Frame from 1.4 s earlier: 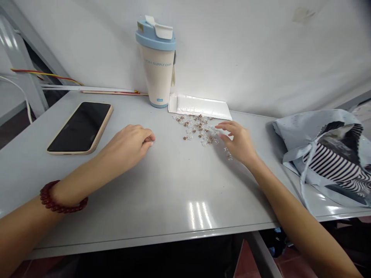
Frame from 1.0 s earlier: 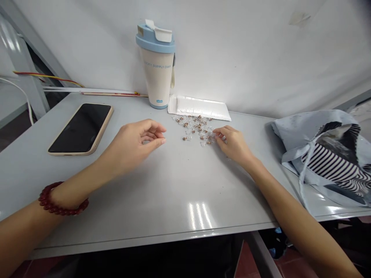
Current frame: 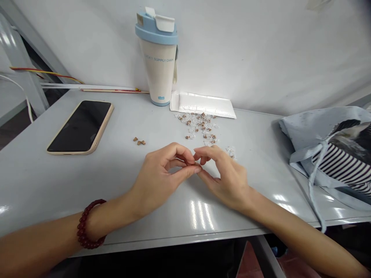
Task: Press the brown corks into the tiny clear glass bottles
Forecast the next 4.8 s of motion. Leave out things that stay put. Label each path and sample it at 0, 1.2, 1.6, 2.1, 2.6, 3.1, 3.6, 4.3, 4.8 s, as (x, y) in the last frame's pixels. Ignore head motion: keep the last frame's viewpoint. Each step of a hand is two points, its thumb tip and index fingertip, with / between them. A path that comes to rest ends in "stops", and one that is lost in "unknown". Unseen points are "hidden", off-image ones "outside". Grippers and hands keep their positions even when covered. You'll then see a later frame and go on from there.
small brown cork: (143, 143) (143, 143) (143, 143) (143, 143) (147, 145) (190, 152) (195, 156) (194, 149) hidden
tiny clear glass bottle: (198, 162) hidden (213, 136) hidden hidden hidden hidden hidden hidden
tiny clear glass bottle: hidden hidden hidden hidden (218, 147) (193, 159) (192, 164) (192, 155) hidden
left hand: (200, 166)/(193, 164) (205, 170)/(203, 179) (187, 152)/(185, 150) (141, 139)/(139, 134) (146, 146)/(145, 150) (186, 153)/(187, 156) (194, 170)/(196, 161) (197, 170)/(189, 150) (146, 146)/(143, 138)
right hand: (199, 162)/(193, 156) (199, 172)/(204, 175) (219, 135)/(217, 134) (231, 158)/(231, 146) (222, 149)/(220, 150) (194, 163)/(192, 164) (193, 165)/(192, 170) (194, 157)/(191, 162) (219, 148)/(219, 139)

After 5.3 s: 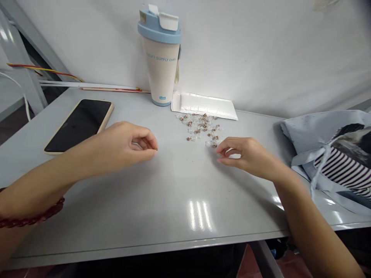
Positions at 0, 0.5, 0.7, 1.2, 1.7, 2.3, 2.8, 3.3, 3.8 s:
small brown cork: (164, 155) (195, 164) (195, 165) (194, 166) (193, 168) hidden hidden hidden hidden
tiny clear glass bottle: (217, 155) (198, 169) (196, 170) (192, 171) (191, 173) hidden hidden hidden hidden
tiny clear glass bottle: hidden hidden hidden hidden hidden hidden (222, 132) (193, 160) hidden
left hand: (158, 153)/(155, 157) (193, 165)/(194, 169) (190, 167)/(195, 170) (195, 175)/(197, 167) (193, 174)/(192, 173) (159, 146)/(160, 139) (154, 148)/(156, 157) (187, 154)/(191, 155) (192, 162)/(198, 164)
right hand: (218, 160)/(218, 158) (195, 178)/(198, 164) (194, 178)/(197, 166) (193, 172)/(202, 164) (192, 182)/(199, 168) (238, 123)/(238, 118) (227, 133)/(219, 133) (195, 160)/(193, 159) (195, 165)/(197, 161)

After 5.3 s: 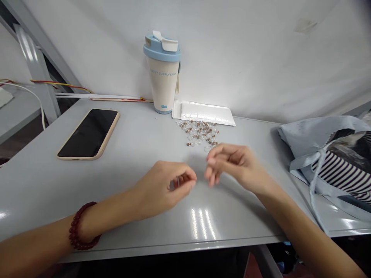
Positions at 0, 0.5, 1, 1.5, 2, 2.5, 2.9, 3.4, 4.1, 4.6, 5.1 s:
right hand: (209, 164)/(210, 165) (192, 270)/(208, 266) (194, 218)/(203, 218) (216, 150)/(208, 148) (196, 168)/(189, 168) (210, 147)/(211, 146) (218, 145)/(217, 147) (212, 157)/(217, 156) (217, 145)/(211, 144) (207, 148)/(210, 148) (213, 147)/(210, 149)

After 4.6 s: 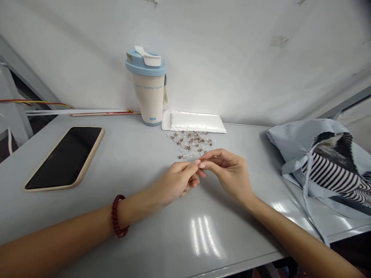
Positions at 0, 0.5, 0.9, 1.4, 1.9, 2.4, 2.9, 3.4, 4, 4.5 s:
left hand: (201, 159)/(203, 177) (194, 168)/(182, 182) (190, 169)/(189, 177) (197, 159)/(197, 175) (201, 164)/(194, 178) (193, 168)/(183, 174) (192, 167)/(194, 174) (198, 159)/(195, 174) (195, 164)/(190, 179) (197, 156)/(197, 176)
right hand: (199, 163)/(203, 162) (206, 160)/(203, 162) (209, 153)/(200, 148) (203, 161)/(199, 154) (198, 170)/(193, 163) (208, 155)/(205, 160) (205, 152)/(193, 151) (194, 169)/(191, 165) (212, 147)/(208, 145) (205, 158)/(201, 155)

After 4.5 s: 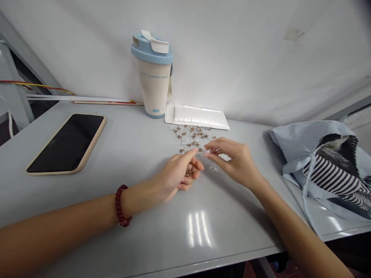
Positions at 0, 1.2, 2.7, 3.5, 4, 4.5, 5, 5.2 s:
tiny corked glass bottle: hidden hidden hidden hidden hidden (194, 149) (130, 139) (130, 139)
left hand: (199, 149)/(198, 170) (196, 167)/(191, 174) (191, 160)/(194, 172) (193, 162)/(189, 170) (194, 163)/(190, 168) (192, 146)/(199, 160) (195, 159)/(185, 170) (192, 167)/(187, 172)
right hand: (207, 152)/(203, 149) (211, 146)/(208, 143) (211, 138)/(205, 136) (210, 140)/(210, 138) (201, 141)/(197, 143) (197, 141)/(197, 144) (203, 141)/(203, 141) (197, 146)/(197, 144)

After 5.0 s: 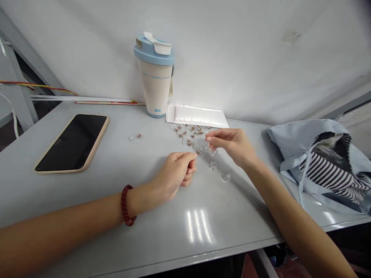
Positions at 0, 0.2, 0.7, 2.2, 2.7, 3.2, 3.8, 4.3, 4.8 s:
tiny corked glass bottle: (135, 137) (135, 137) (135, 137) (176, 129) (194, 149) (194, 154) hidden hidden hidden
left hand: (197, 157)/(188, 167) (194, 164)/(190, 169) (194, 151)/(197, 161) (185, 144)/(195, 156) (191, 148)/(185, 162) (189, 146)/(185, 162) (188, 151)/(182, 160) (184, 144)/(189, 154) (189, 143)/(181, 158)
right hand: (205, 140)/(204, 140) (199, 144)/(199, 143) (195, 149)/(195, 145) (178, 128)/(178, 129) (198, 154)/(197, 151) (195, 157)/(191, 156) (202, 150)/(198, 148) (188, 144)/(187, 142) (187, 150)/(192, 155)

